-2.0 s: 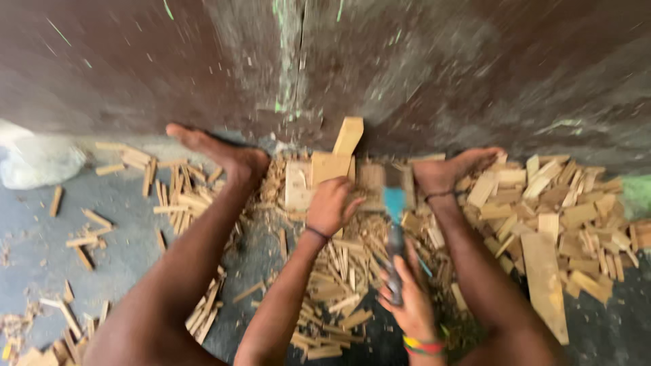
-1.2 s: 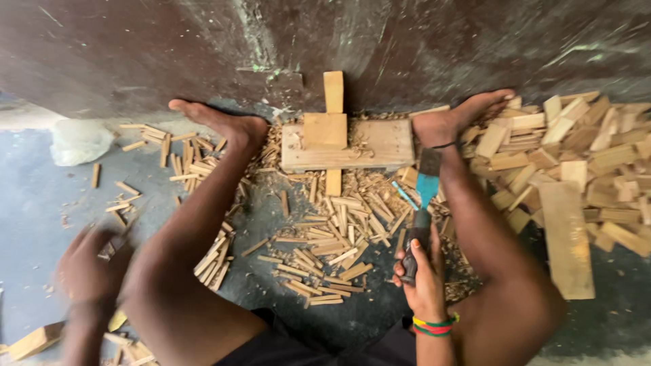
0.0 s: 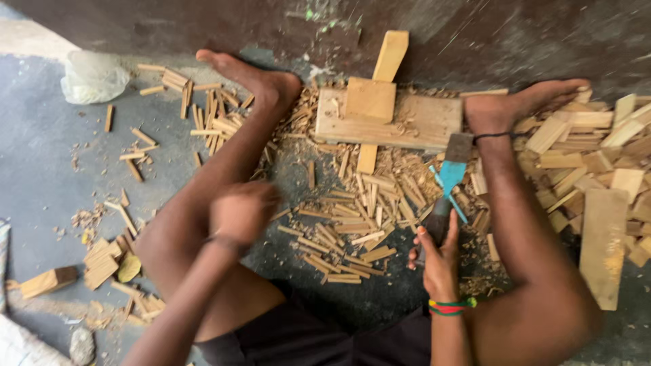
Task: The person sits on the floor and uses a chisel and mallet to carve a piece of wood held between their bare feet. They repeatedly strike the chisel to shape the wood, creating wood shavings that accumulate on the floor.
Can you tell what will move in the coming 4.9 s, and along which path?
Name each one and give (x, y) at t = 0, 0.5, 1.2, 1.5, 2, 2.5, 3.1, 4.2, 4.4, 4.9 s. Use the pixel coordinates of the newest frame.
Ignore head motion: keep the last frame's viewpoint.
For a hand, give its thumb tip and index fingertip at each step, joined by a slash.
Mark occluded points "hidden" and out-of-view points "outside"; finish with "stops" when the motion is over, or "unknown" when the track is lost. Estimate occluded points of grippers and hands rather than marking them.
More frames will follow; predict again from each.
small thin wooden stick: hidden hidden hidden hidden hidden hidden (330, 210) (369, 101) (375, 97) (375, 107)
left hand: (294, 175)/(284, 168) (331, 201)/(333, 195) (333, 218)/(336, 207) (334, 212)/(335, 206) (311, 200)/(313, 184) (316, 236)/(325, 226) (319, 218)/(321, 208) (363, 121)/(371, 120) (374, 102)/(376, 106) (360, 110)/(372, 89)

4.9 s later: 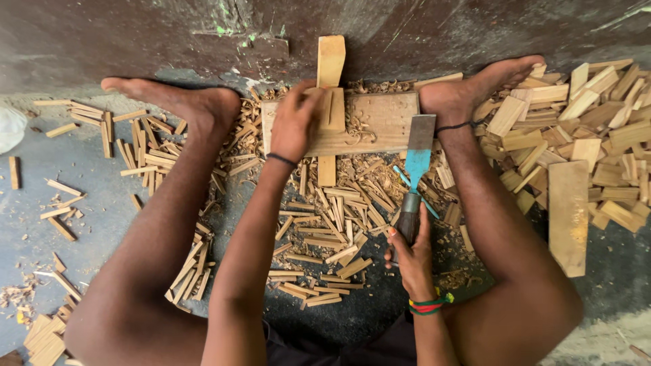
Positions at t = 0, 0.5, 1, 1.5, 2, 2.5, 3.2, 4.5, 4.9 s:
chisel with blue blade and dark handle: (413, 191) (412, 195) (413, 196) (414, 200) (368, 212) (362, 208) (361, 206) (357, 204) (351, 205)
left hand: (314, 112)/(324, 87) (331, 131)/(320, 109) (331, 126)/(317, 109) (349, 138)/(322, 97) (406, 200)/(391, 193) (397, 190)/(382, 188) (395, 188)/(383, 187) (392, 185)/(381, 182) (384, 184)/(372, 183)
right hand: (389, 232)/(423, 203) (389, 233)/(422, 206) (392, 234)/(425, 208) (402, 242)/(427, 211) (380, 252)/(384, 220) (375, 244)/(376, 215) (378, 242)/(375, 215) (372, 241)/(371, 215) (359, 243)/(365, 216)

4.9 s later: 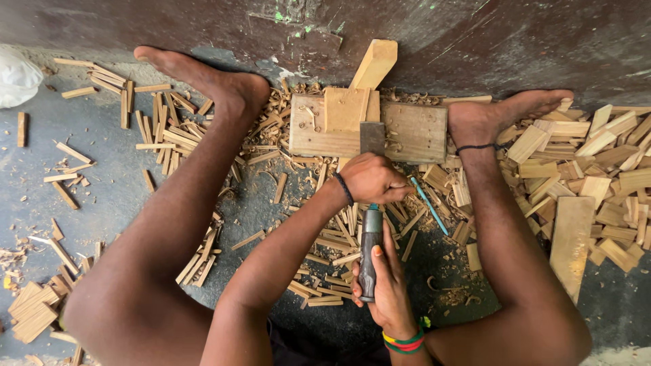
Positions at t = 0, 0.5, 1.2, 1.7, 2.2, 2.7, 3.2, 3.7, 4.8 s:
chisel with blue blade and dark handle: (372, 210) (379, 210) (375, 171) (409, 197) (389, 210) (386, 189) (383, 175) (376, 177) (411, 207)
left hand: (409, 194)/(395, 191) (417, 191)/(399, 190) (405, 157)/(393, 158) (446, 200)/(435, 196) (429, 199)/(417, 195) (423, 173)/(403, 173) (419, 154)/(397, 159) (416, 161)/(397, 161) (360, 118)/(351, 110)
right hand: (378, 249)/(383, 223) (384, 248)/(391, 222) (374, 203)/(382, 181) (420, 235)/(417, 210) (404, 246)/(402, 216) (400, 222)/(398, 196) (391, 207)/(393, 181) (389, 207)/(385, 181) (406, 242)/(419, 216)

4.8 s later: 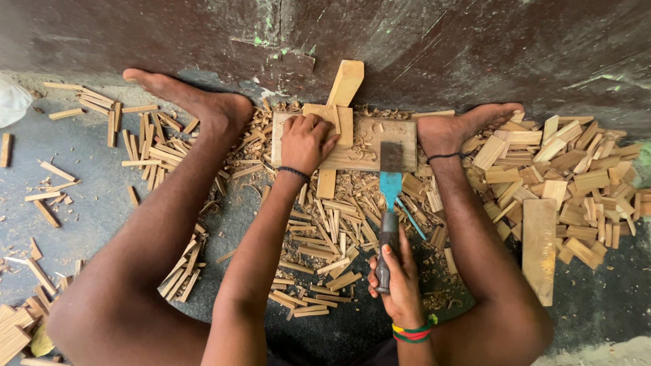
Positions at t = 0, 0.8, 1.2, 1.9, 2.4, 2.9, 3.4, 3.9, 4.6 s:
chisel with blue blade and dark handle: (390, 215) (385, 211) (384, 215) (383, 213) (370, 214) (365, 213) (357, 209) (352, 175) (369, 215)
left hand: (338, 134)/(329, 127) (336, 134)/(341, 122) (333, 134)/(343, 122) (342, 137)/(333, 114) (408, 199)/(396, 179) (400, 195)/(381, 192) (389, 185)/(380, 184) (381, 162)/(373, 159) (406, 203)/(388, 197)
right hand: (386, 248)/(397, 223) (381, 248)/(393, 222) (380, 249)/(392, 224) (380, 249)/(392, 223) (377, 251)/(383, 223) (377, 249)/(379, 221) (367, 244)/(369, 219) (349, 208)/(357, 186) (374, 248)/(378, 220)

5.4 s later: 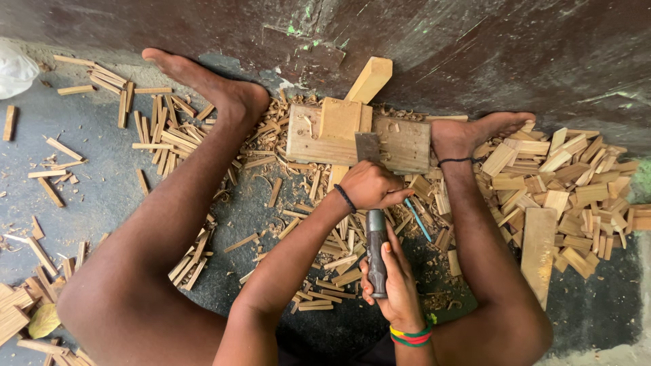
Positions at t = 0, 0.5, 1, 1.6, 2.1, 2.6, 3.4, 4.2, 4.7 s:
chisel with blue blade and dark handle: (374, 213) (371, 211) (367, 209) (362, 189) (411, 214) (411, 217) (378, 215) (369, 208) (369, 176)
left hand: (411, 194)/(395, 193) (406, 188)/(393, 187) (401, 186)/(391, 185) (397, 162)/(385, 159) (359, 149)/(353, 132) (352, 142)/(351, 124) (415, 207)/(400, 196) (404, 191)/(388, 189) (396, 175)/(387, 166)
right hand: (387, 245)/(383, 220) (386, 242)/(379, 218) (374, 241)/(375, 218) (370, 211)/(371, 193) (411, 246)/(414, 223) (412, 252)/(417, 226) (394, 245)/(389, 218) (378, 242)/(378, 219) (372, 207)/(371, 190)

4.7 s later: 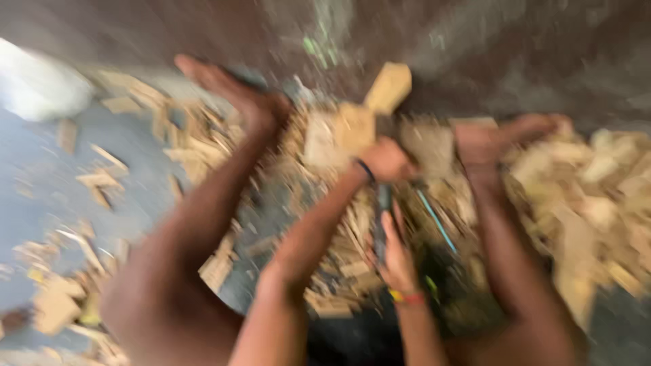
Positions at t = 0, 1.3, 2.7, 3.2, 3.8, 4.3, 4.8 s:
chisel with blue blade and dark handle: (384, 191) (425, 227) (386, 219) (376, 212) (390, 201) (419, 233) (412, 225)
small thin wooden stick: hidden (378, 130) (368, 128) (368, 128) (368, 128) (366, 135) (277, 186)
left hand: (412, 190)/(403, 181) (376, 167)/(376, 135) (420, 202)/(405, 200) (411, 193)/(389, 192) (410, 183)/(395, 180) (370, 146)/(353, 137) (267, 202)/(261, 199)
right hand: (387, 222)/(387, 205) (429, 261)/(430, 237) (397, 252)/(393, 228) (378, 244)/(384, 221) (392, 229)/(394, 207) (412, 266)/(423, 244) (400, 250)/(403, 240)

